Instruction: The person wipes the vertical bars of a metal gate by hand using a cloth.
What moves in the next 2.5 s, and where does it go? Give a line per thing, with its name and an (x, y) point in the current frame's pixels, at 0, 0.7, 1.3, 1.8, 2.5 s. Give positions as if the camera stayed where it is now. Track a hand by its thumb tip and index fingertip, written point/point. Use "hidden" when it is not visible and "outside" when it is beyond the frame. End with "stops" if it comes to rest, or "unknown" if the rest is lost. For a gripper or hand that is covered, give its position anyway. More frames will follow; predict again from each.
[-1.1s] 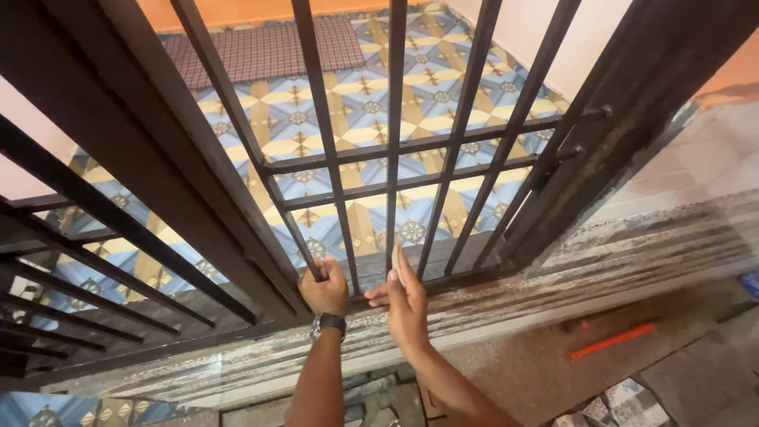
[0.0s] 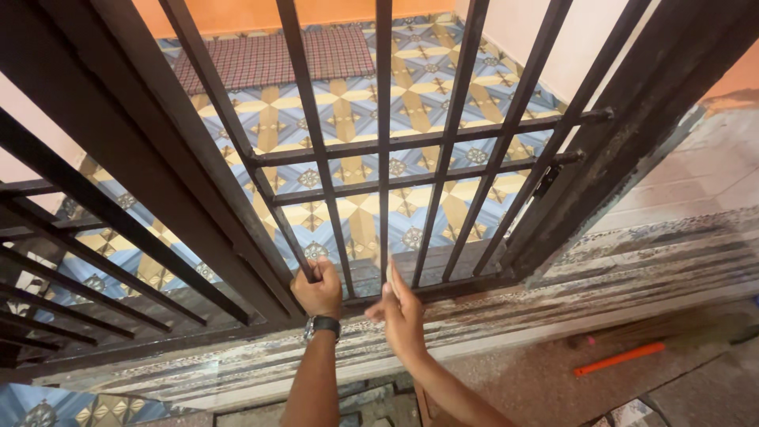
small beige cloth: (390, 272) (383, 269) (389, 248) (393, 231) (393, 239)
right hand: (386, 285)/(390, 258) (386, 284)/(389, 259) (384, 262)/(389, 230) (388, 248)/(392, 214) (387, 255)/(395, 218)

